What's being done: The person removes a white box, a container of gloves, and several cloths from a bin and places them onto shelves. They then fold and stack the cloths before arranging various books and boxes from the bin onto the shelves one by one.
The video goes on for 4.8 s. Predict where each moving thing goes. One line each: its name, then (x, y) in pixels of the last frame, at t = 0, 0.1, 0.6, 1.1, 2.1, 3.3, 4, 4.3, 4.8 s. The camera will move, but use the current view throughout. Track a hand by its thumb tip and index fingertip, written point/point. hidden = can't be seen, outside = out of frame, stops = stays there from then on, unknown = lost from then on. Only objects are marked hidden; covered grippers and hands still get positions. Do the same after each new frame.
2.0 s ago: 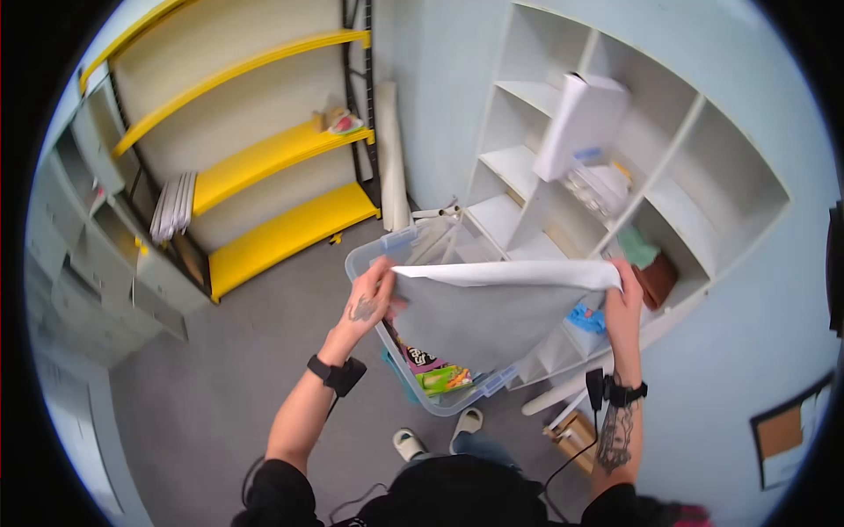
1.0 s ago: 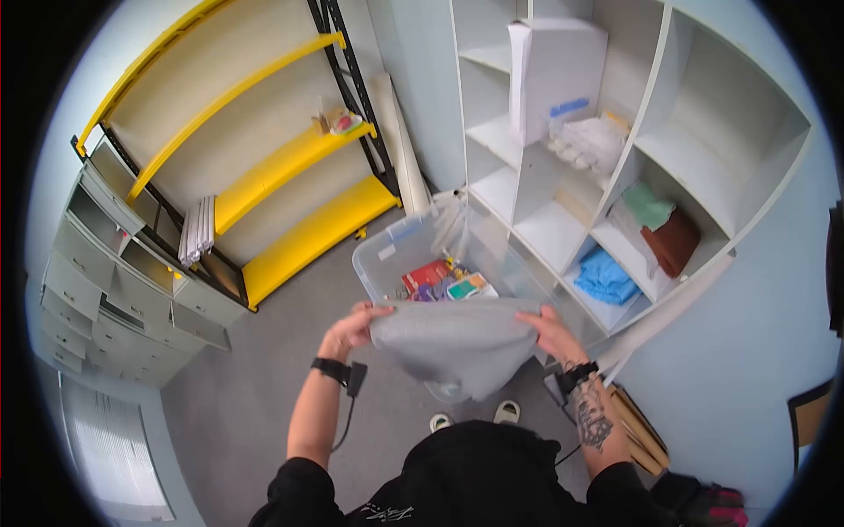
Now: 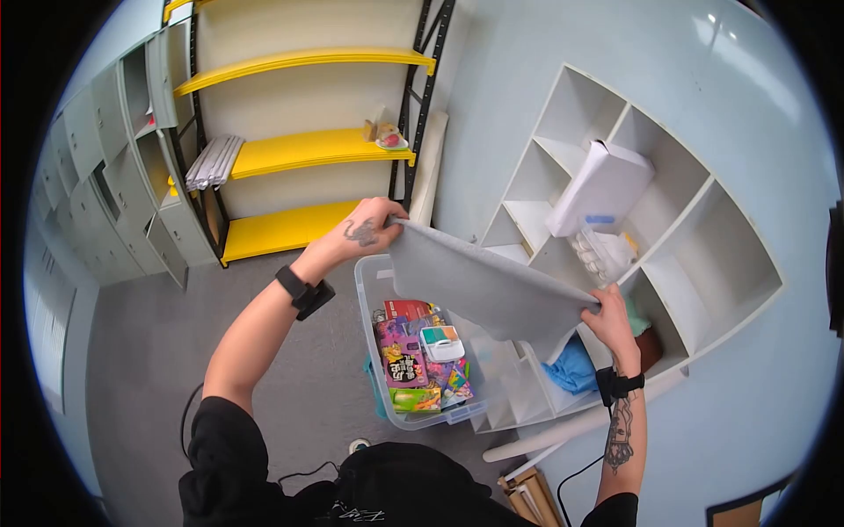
gray cloth: (491, 283) (485, 287) (495, 298) (462, 351) (492, 391) (507, 378) (481, 382) (481, 414) (536, 404)
left hand: (398, 227)/(404, 220) (396, 220)/(398, 214) (395, 234)/(387, 238) (406, 295)/(402, 296) (481, 369)/(486, 351) (466, 357)/(465, 346) (455, 376)/(456, 370) (453, 386)/(462, 385) (505, 338)/(523, 325)
right hand: (585, 312)/(590, 296) (592, 305)/(596, 294) (608, 293)/(599, 291) (552, 332)/(547, 352) (494, 383)/(499, 367) (540, 391)/(541, 384) (501, 405)/(501, 387) (503, 424)/(502, 416) (576, 394)/(583, 376)

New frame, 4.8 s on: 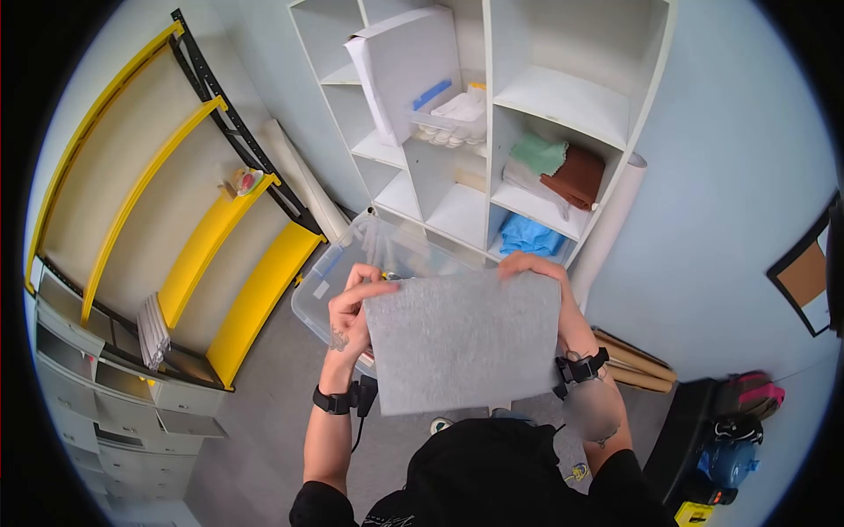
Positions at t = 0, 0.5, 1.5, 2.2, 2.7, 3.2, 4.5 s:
gray cloth: (464, 340) (447, 334) (481, 329) (532, 176) (529, 167) (543, 163) (543, 163)
left hand: (387, 299)/(391, 274) (394, 303)/(411, 320) (465, 343)/(468, 321) (523, 184)/(539, 153) (489, 280)/(497, 248) (362, 368)/(360, 355) (385, 364)/(377, 352)
right hand: (509, 293)/(500, 271) (478, 305)/(473, 298) (496, 337)/(502, 313) (548, 162)/(552, 155) (528, 155)/(528, 142) (420, 284)/(417, 287) (425, 339)/(425, 332)

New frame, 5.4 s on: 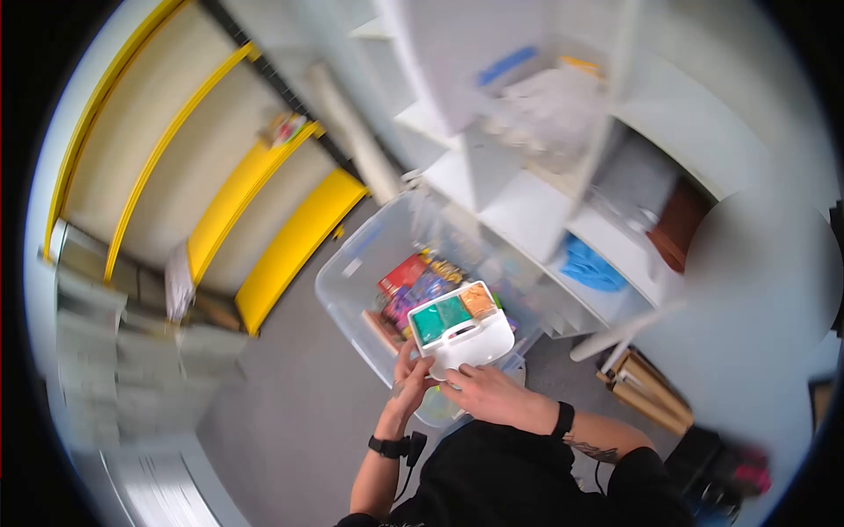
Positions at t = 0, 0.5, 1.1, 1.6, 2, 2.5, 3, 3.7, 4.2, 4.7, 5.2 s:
white caddy with green and orange contents: (462, 329) (655, 295) (720, 136) (728, 123) (726, 130) (731, 123) stops
green carton: (456, 368) (456, 368) (456, 368) (456, 368) (456, 368) (456, 368) (452, 371) (449, 348) (651, 247) (716, 163) (725, 164)
left hand: (432, 359)/(426, 336) (554, 296)/(566, 211) (725, 191)/(731, 139) (727, 191)/(725, 149) (722, 190)/(723, 153) (399, 319)/(396, 294) (392, 386)/(383, 369) (418, 377)/(412, 357) (580, 281)/(617, 272) (693, 163)/(727, 144) (634, 205)/(711, 146)
right hand: (466, 396)/(458, 385) (642, 483)/(654, 476) (761, 213)/(761, 192) (745, 191)/(755, 172) (758, 196)/(767, 164) (517, 325)/(507, 315) (475, 370)/(471, 368) (458, 353)/(449, 341) (681, 353)/(700, 313) (771, 262)/(786, 216) (782, 281)/(812, 246)

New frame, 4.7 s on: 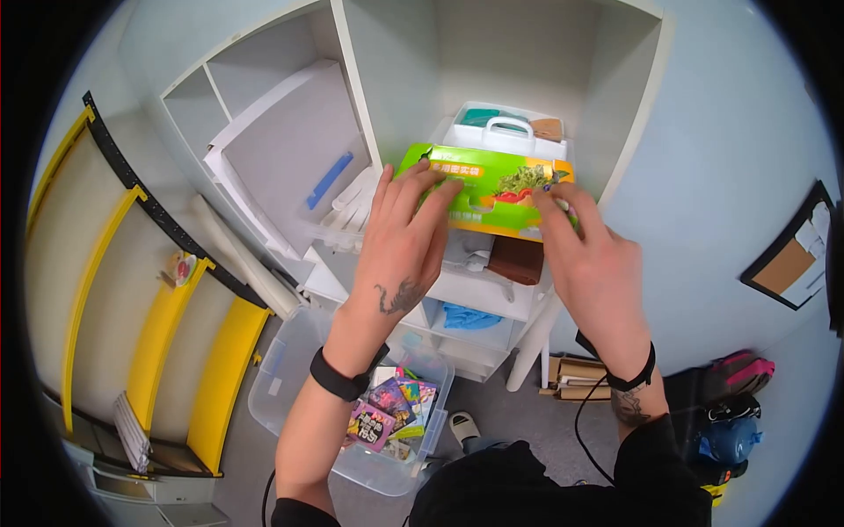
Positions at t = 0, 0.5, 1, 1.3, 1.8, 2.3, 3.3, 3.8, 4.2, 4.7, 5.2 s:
left hand: (435, 216)/(455, 184) (381, 276)/(406, 211) outside outside outside (170, 489)/(170, 483) (173, 345)/(176, 344) (231, 326)/(237, 330) (300, 328)/(308, 331) (328, 321)/(346, 315) (324, 323)/(344, 317)
right hand: (560, 240)/(550, 197) (557, 254)/(565, 209) (406, 502)/(397, 492) outside outside (220, 462)/(222, 455) (219, 397)/(221, 397) (276, 414)/(279, 415) (272, 419)/(275, 422) (314, 401)/(317, 397) (349, 418)/(351, 415)

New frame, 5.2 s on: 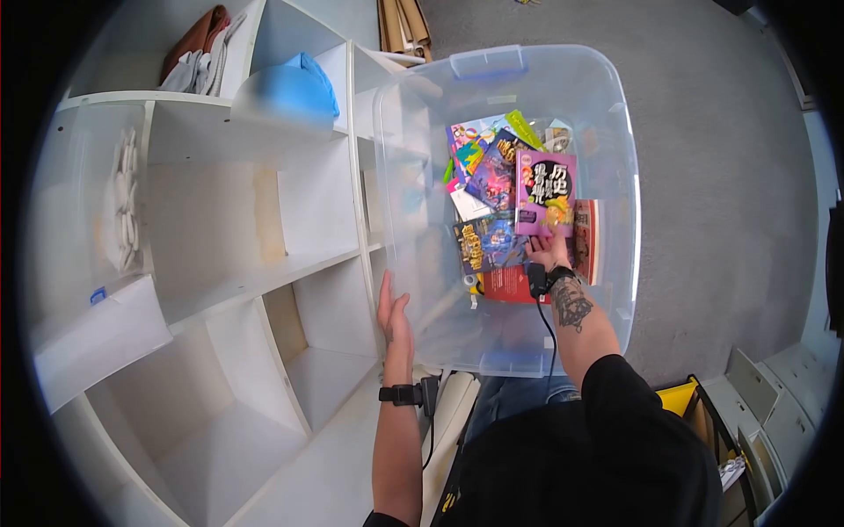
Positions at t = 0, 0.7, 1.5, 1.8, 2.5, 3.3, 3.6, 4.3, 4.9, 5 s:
purple book with black circle: (545, 194) (473, 270) (277, 349) (281, 351) (257, 357) (266, 348) (279, 336) (254, 309) stops
violet and pink book with gold title: (546, 250) (546, 250) (546, 250) (546, 250) (543, 237) (543, 247) (452, 336) (231, 412) (236, 394) (240, 390)
left hand: (407, 296)/(387, 271) (401, 344)/(392, 321) (282, 396)/(245, 384) (277, 385)/(240, 371) (269, 365)/(238, 353) (271, 363)/(245, 353) (250, 404)/(222, 392) (286, 397)/(246, 385) (258, 367)/(235, 368) (262, 360)/(237, 364)
right hand: (548, 223)/(544, 226) (555, 325)/(531, 280) (335, 351)/(350, 371) (493, 243)/(489, 260) (553, 262)/(558, 258) (551, 241)/(551, 238) (550, 340)/(544, 314) (301, 349)/(310, 375) (541, 236)/(537, 241) (540, 252)/(540, 248)

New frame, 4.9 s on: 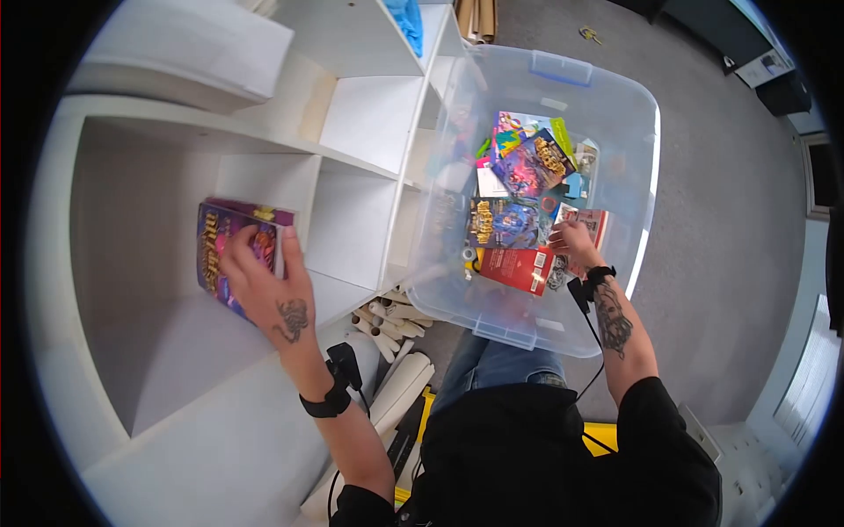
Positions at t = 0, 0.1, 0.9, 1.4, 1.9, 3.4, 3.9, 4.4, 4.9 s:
violet and pink book with gold title: (237, 261) (245, 256) (229, 258) (153, 321) stops
dark blue book with gold title: (502, 223) (502, 223) (512, 220) (389, 290) (244, 264) (238, 255) (230, 223) stops
red book: (514, 269) (514, 269) (514, 269) (514, 269) (514, 269) (491, 246) (278, 301) (210, 267) (222, 255)
left hand: (287, 229)/(251, 227) (294, 223)/(253, 225) (291, 231)/(260, 209) (277, 395)/(232, 337) (295, 270)/(249, 245) (271, 273)/(255, 258) (298, 361)/(277, 330) (234, 371)/(232, 362) (237, 280)/(246, 261)
right hand: (558, 223)/(551, 228) (547, 242)/(546, 240) (529, 224)/(527, 212) (491, 336)/(480, 245) (355, 317)/(335, 309) (541, 257)/(544, 250) (359, 392)/(312, 387) (258, 333)/(234, 325) (433, 282)/(422, 275)

